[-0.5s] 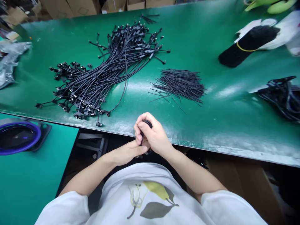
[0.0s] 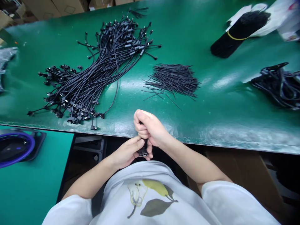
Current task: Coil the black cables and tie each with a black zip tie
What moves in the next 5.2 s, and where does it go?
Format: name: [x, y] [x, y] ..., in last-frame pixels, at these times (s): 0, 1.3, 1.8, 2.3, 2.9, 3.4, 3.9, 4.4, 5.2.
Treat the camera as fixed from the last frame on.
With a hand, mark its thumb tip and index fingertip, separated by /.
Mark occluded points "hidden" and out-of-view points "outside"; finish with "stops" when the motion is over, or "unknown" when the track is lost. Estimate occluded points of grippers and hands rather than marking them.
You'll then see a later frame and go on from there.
black cable: [143, 145] [149, 130] [148, 128] [137, 119] [142, 115] [143, 118] [145, 124] [151, 124] [138, 123]
black zip tie: hidden hidden hidden [196, 80] [138, 120] hidden hidden hidden hidden
left hand: [146, 139]/[149, 145] [150, 134]/[150, 139] [149, 132]/[148, 139] [141, 122]/[141, 129] [142, 119]/[146, 110] [134, 127]/[141, 112] [138, 132]/[137, 114] [143, 130]/[143, 114] [141, 128]/[149, 118]
right hand: [135, 110]/[140, 122] [152, 107]/[150, 120] [149, 111]/[144, 120] [199, 79]/[195, 80] [143, 121]/[139, 121] [138, 135]/[135, 132] [143, 134]/[143, 133] [145, 131]/[142, 134] [145, 118]/[145, 124]

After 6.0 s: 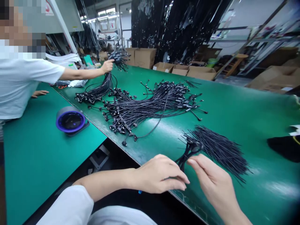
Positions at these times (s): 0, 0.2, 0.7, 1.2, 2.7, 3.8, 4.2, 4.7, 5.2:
black cable: [187, 156] [164, 174] [174, 155] [180, 157] hidden hidden hidden hidden hidden
black cable: hidden hidden hidden hidden [160, 127] [164, 153] [170, 157] [174, 169] [178, 168]
black zip tie: [186, 157] [166, 174] [173, 158] [178, 158] hidden hidden hidden hidden hidden
left hand: [187, 187]/[189, 189] [164, 151]/[181, 174] [174, 167]/[175, 155] [179, 159]/[177, 157] [129, 136]/[133, 138] [161, 161]/[169, 161] [162, 158]/[164, 168] [170, 177]/[175, 176] [176, 174]/[173, 184]
right hand: [190, 161]/[190, 168] [174, 177]/[170, 177] [178, 163]/[177, 172] [190, 167]/[183, 161] unknown

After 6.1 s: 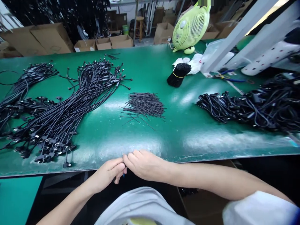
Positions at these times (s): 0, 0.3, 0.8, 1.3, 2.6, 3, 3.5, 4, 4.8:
black cable: [125, 167] [131, 162] [115, 145] [116, 143] [105, 143] [109, 163] [116, 155] [121, 152] [126, 148]
black zip tie: hidden hidden [158, 103] [113, 149] [107, 145] [108, 160] [116, 153] hidden hidden
left hand: [126, 164]/[125, 173] [127, 161]/[125, 171] [116, 149]/[120, 150] [113, 150]/[120, 148] [93, 157]/[119, 157] [106, 164]/[104, 145] [115, 153]/[122, 142] [125, 151]/[125, 143] [128, 149]/[135, 154]
right hand: [130, 165]/[129, 160] [136, 154]/[136, 153] [158, 106]/[156, 107] [117, 158]/[112, 159] [109, 147]/[112, 151] [109, 152]/[113, 158] [118, 151]/[117, 153] [128, 141]/[122, 136] [126, 136]/[124, 137]

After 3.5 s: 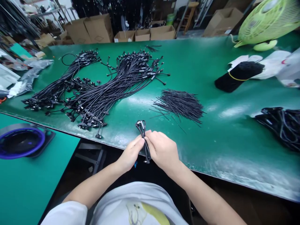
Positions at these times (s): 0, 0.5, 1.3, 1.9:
black cable: [144, 141] [151, 140] [156, 138] [173, 151]
left hand: [144, 139]/[151, 132] [155, 140]/[154, 134] [158, 139]/[162, 146] [172, 152]/[168, 163]
right hand: [148, 137]/[145, 140] [161, 131]/[155, 125] [159, 127]/[156, 127] [177, 123]/[172, 125]

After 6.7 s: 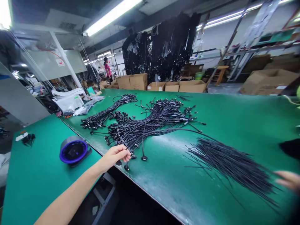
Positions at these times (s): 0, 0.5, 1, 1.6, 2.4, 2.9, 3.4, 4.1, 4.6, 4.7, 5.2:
black cable: [187, 130] [177, 171] [150, 148] [172, 174] [176, 195] [175, 194] [181, 200] [184, 201] [192, 199] [191, 208] [197, 211]
left hand: [129, 150]/[131, 155] [157, 175]/[162, 185] [135, 147]/[142, 142] [167, 175]/[169, 182] [177, 200]/[179, 207] [183, 201]/[185, 198] [187, 215]/[193, 217] [184, 214]/[188, 224] outside [186, 216]/outside [182, 212]/outside

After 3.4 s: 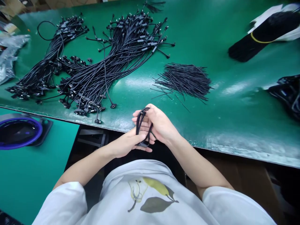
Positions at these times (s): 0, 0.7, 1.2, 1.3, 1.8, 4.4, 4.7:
black cable: [145, 128] [147, 127] [152, 124] [151, 131] [158, 128] hidden [151, 133]
left hand: [149, 136]/[154, 134] [147, 137]/[151, 140] [152, 143]/[150, 145] [148, 138]/[152, 143] [146, 134]/[143, 143] unknown
right hand: [144, 108]/[144, 112] [148, 116]/[145, 106] [148, 115]/[147, 113] [153, 107]/[150, 115] [153, 133]/[146, 129] unknown

